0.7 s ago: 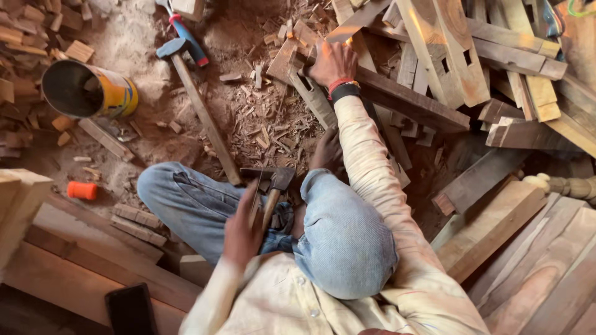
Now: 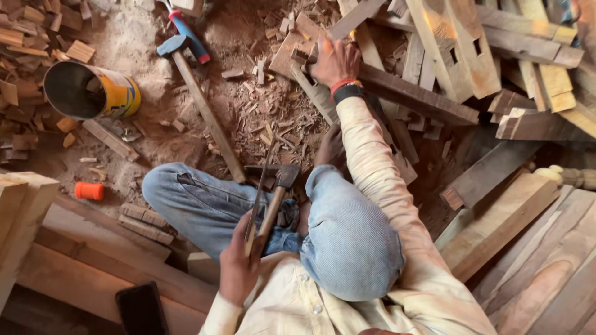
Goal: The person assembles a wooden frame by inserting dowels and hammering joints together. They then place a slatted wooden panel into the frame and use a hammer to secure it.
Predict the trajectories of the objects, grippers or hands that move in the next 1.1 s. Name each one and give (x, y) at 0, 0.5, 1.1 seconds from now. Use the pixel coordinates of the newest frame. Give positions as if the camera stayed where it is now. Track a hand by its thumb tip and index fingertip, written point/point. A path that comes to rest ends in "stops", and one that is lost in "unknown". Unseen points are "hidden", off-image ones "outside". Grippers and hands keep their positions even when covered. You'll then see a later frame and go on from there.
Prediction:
thin metal file with wooden handle: (259, 194) (277, 128) (287, 78)
left hand: (261, 228)/(250, 204) (285, 135)/(274, 106) (294, 101)/(285, 70)
right hand: (316, 61)/(322, 27) (321, 50)/(321, 35) (321, 48)/(321, 32)

